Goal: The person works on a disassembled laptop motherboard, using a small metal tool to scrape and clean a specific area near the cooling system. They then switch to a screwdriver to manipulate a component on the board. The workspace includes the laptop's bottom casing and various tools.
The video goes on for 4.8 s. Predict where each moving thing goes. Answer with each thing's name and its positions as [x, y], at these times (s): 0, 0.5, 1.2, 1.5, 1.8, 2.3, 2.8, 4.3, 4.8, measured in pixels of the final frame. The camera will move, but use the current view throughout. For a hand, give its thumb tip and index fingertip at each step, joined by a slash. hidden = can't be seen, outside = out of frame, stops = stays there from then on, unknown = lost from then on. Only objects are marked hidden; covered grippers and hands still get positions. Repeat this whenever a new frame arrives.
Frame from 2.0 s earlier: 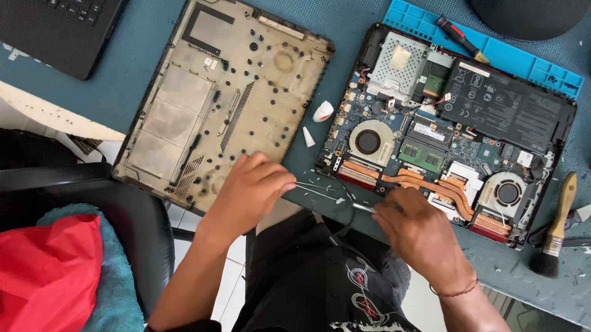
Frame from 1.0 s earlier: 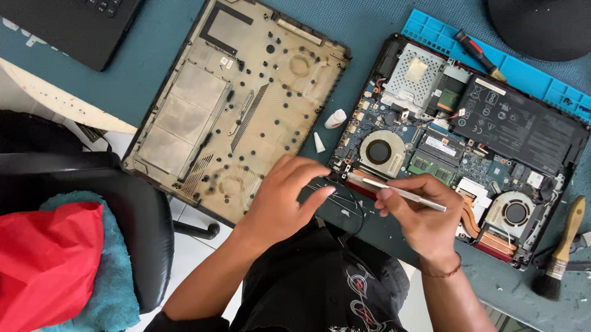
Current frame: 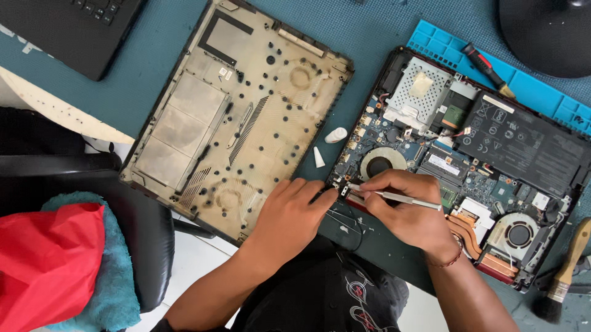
silver craft knife: [395, 196] [396, 193] [397, 185] [396, 184] [396, 184] [395, 185] [396, 187] [404, 190] [398, 190]

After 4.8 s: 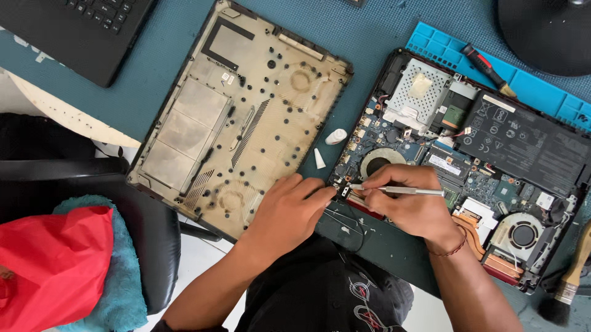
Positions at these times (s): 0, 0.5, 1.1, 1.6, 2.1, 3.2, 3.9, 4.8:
silver craft knife: [397, 190] [397, 186] [399, 187] [391, 183] [402, 191] [415, 203] [413, 203] [394, 210]
left hand: [326, 199]/[336, 192] [318, 199]/[335, 195] [320, 200]/[336, 195] [317, 197]/[335, 195] [331, 199]/[335, 186] [338, 176]/[338, 180] [307, 188]/[307, 181] [335, 206]/[335, 193]
right hand: [372, 190]/[363, 187] [372, 188]/[362, 184] [373, 190]/[366, 185] [367, 192]/[361, 187] [372, 192]/[369, 191] [385, 200]/[381, 197] [383, 196]/[379, 192] [367, 195]/[366, 193]

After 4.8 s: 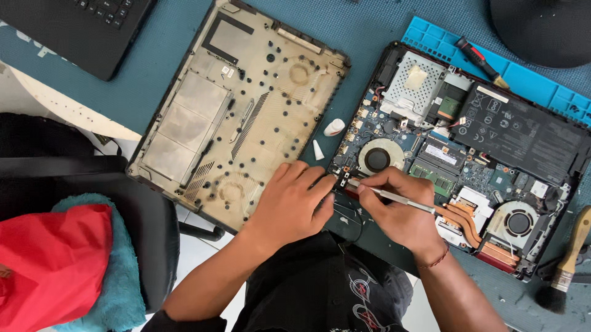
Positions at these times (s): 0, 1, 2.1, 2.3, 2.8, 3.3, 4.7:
silver craft knife: [392, 196] [380, 198] [379, 198] [380, 197] [380, 200] [383, 199] [386, 190]

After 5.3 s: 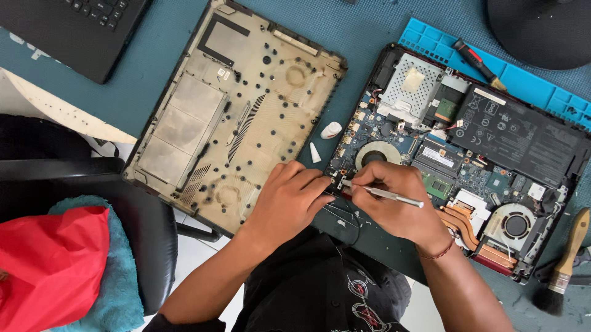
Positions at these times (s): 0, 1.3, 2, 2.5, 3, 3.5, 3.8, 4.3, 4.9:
silver craft knife: [382, 194] [384, 194] [385, 197] [381, 203] [416, 196] [334, 173] [324, 208] [336, 257] [349, 225]
metal tweezers: [338, 211] [338, 211] [338, 211] [338, 211] [338, 211] [316, 203] [312, 204] [432, 174] [376, 186]
left hand: [332, 196]/[330, 182] [330, 193]/[331, 183] [331, 194]/[333, 186] [331, 193]/[330, 184] [338, 202]/[334, 173] [295, 186]/[300, 174] [283, 195]/[292, 187] [305, 235]/[312, 229] [325, 215]/[325, 213]
right hand: [356, 182]/[354, 186] [356, 184]/[356, 187] [357, 185]/[358, 188] [350, 187]/[358, 193] [380, 179]/[375, 178] [332, 223]/[336, 222] [332, 216]/[336, 220] [402, 176]/[402, 168] [358, 183]/[354, 176]

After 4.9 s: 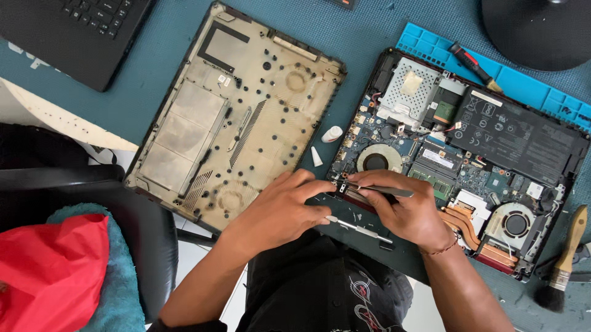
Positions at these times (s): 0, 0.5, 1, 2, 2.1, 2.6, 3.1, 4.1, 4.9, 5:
metal tweezers: [380, 189] [378, 197] [385, 192] [388, 210] [393, 206] [380, 193] [380, 194] [397, 193] [381, 186] [381, 185]
left hand: [329, 219]/[329, 216] [329, 219]/[325, 217] [326, 218]/[326, 217] [340, 209]/[335, 210] [335, 207]/[331, 210] [323, 207]/[310, 198] [332, 202]/[317, 192] [335, 193]/[336, 177] [317, 208]/[314, 188] [323, 210]/[320, 181]
right hand: [362, 186]/[358, 179] [360, 192]/[354, 189] [364, 187]/[359, 184] [364, 213]/[368, 208] [365, 208]/[368, 197] [363, 189]/[355, 186] [361, 191]/[353, 189] [368, 193]/[366, 194] [355, 185]/[353, 179] [359, 183]/[353, 177]

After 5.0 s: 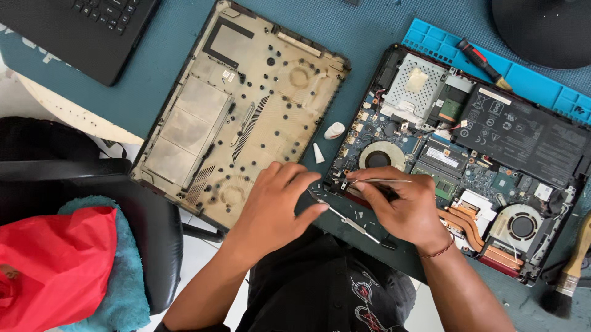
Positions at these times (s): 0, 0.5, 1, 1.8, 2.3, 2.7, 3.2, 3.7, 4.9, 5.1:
silver craft knife: [349, 221] [349, 221] [356, 228] [382, 274] [390, 208] [373, 205] [359, 210] [348, 210] [345, 211] [348, 207]
metal tweezers: [380, 181] [389, 207] [414, 250] [451, 268] hidden hidden hidden hidden hidden hidden
left hand: [323, 206]/[320, 177] [337, 201]/[334, 182] [341, 219]/[316, 213] [349, 231]/[347, 232] [336, 203]/[326, 183] [334, 198]/[331, 174] [333, 194]/[331, 179] stops
right hand: [358, 180]/[353, 173] [382, 228]/[378, 204] [427, 264]/[420, 249] [346, 262]/[352, 223] [364, 191]/[364, 188] [352, 189]/[351, 188] [346, 189]/[339, 189] [343, 188]/[334, 192] [339, 194]/[333, 194] [337, 193]/[332, 189]

